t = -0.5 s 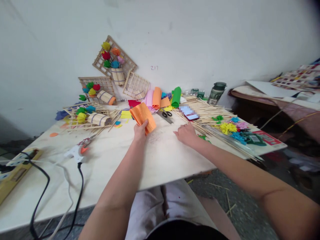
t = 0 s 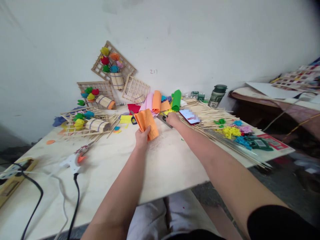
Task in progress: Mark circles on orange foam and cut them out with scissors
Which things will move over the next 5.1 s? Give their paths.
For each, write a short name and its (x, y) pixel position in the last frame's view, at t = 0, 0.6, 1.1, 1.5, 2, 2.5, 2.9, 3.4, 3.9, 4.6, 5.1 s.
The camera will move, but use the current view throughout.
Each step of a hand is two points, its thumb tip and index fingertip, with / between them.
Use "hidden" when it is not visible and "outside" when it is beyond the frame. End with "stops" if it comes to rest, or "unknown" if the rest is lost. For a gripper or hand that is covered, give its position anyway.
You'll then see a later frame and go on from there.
folded orange sheet: (147, 124) (148, 124) (145, 123) (147, 124) (153, 127) (146, 123) (137, 123) (133, 124) (135, 125) stops
black-handled scissors: (164, 117) (165, 117) (170, 118) (160, 126) (162, 127) (162, 125) (163, 133) (162, 138) (160, 137) stops
left hand: (151, 126)/(149, 126) (152, 126)/(149, 126) (150, 125)/(147, 124) (153, 127)/(149, 126) (157, 132)/(153, 127) (152, 128)/(148, 126) (141, 125)/(138, 124) (139, 124)/(136, 124) stops
right hand: (166, 119)/(167, 118) (161, 116)/(166, 113) (164, 116)/(167, 120) (154, 131)/(157, 126) (158, 132)/(158, 125) (156, 129)/(158, 125) (158, 134)/(160, 136) (156, 140)/(162, 142) (155, 139)/(160, 141) (155, 139)/(159, 141) (154, 140)/(157, 142)

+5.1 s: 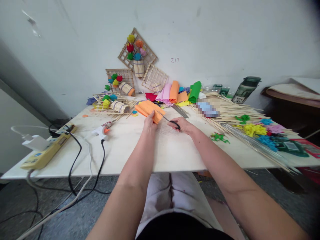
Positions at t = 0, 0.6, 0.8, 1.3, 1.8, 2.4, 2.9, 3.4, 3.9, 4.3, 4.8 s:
folded orange sheet: (150, 111) (151, 111) (152, 110) (154, 110) (154, 110) (153, 111) (154, 110) (158, 111) (157, 111) (156, 110) (155, 113)

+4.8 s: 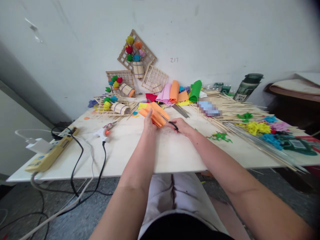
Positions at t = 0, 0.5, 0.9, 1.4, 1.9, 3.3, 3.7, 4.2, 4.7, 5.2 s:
folded orange sheet: (155, 113) (156, 114) (157, 114) (157, 114) (158, 114) (160, 115) (160, 115) stops
left hand: (151, 109)/(153, 109) (155, 112)/(152, 111) (156, 111)/(154, 111) (157, 111)/(155, 111) (159, 112)/(157, 111) (160, 111)/(158, 111) (161, 112)/(160, 112) (159, 112)/(159, 111) (157, 112)/(156, 112) (160, 111)/(159, 112)

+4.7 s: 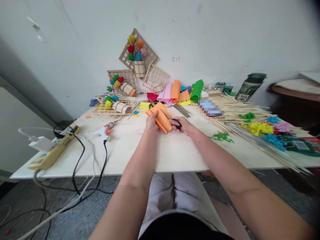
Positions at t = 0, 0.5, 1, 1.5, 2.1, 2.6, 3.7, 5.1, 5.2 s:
folded orange sheet: (161, 117) (162, 117) (162, 118) (164, 119) (165, 119) (165, 119) (168, 121) stops
left hand: (158, 111)/(157, 111) (161, 111)/(160, 111) (160, 110)/(160, 110) (163, 111)/(162, 111) (164, 111)/(163, 111) (164, 111)/(163, 111) (168, 112)/(166, 113) stops
right hand: (168, 120)/(169, 123) (169, 118)/(171, 124) (168, 119)/(171, 124) (168, 118)/(172, 124) (169, 117)/(173, 123) (168, 117)/(172, 123) (170, 116)/(173, 122) stops

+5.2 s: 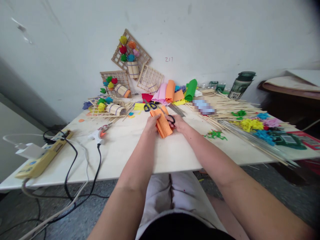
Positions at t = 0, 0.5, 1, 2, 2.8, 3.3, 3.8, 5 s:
folded orange sheet: (162, 122) (157, 121) (157, 119) (160, 115) (159, 113) (151, 112) (148, 113) (148, 112)
black-handled scissors: (169, 118) (169, 118) (171, 114) hidden (173, 110) (174, 116) (175, 118) (175, 122)
left hand: (161, 115)/(161, 113) (154, 113)/(153, 112) (155, 111)/(154, 111) (164, 116)/(161, 113) (161, 115)/(159, 113) (154, 111)/(152, 109) (151, 110)/(149, 110) (151, 110)/(150, 108)
right hand: (164, 115)/(167, 120) (164, 116)/(164, 119) (169, 115)/(166, 113) unknown

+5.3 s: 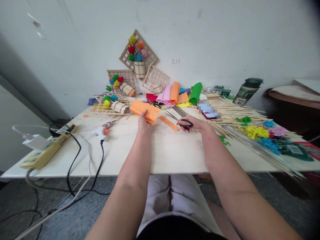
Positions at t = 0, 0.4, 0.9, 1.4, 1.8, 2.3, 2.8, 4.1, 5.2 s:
folded orange sheet: (145, 111) (143, 112) (135, 110) (155, 113) (148, 113) (147, 112) hidden (154, 113) (154, 113)
black-handled scissors: (181, 122) (181, 121) (183, 117) (184, 116) (182, 120) (181, 121) (179, 124) (174, 123) (174, 122)
left hand: (148, 109)/(146, 108) (143, 109)/(143, 107) (137, 107)/(137, 105) (157, 113)/(156, 110) (151, 111)/(150, 109) (149, 111)/(148, 108) unknown
right hand: (178, 123)/(177, 125) (178, 122)/(178, 125) (179, 115)/(179, 119) (179, 113)/(181, 117) (177, 119)/(178, 123) (177, 121)/(178, 124) (176, 124)/(177, 128) (170, 123)/(174, 128) (169, 122)/(177, 127)

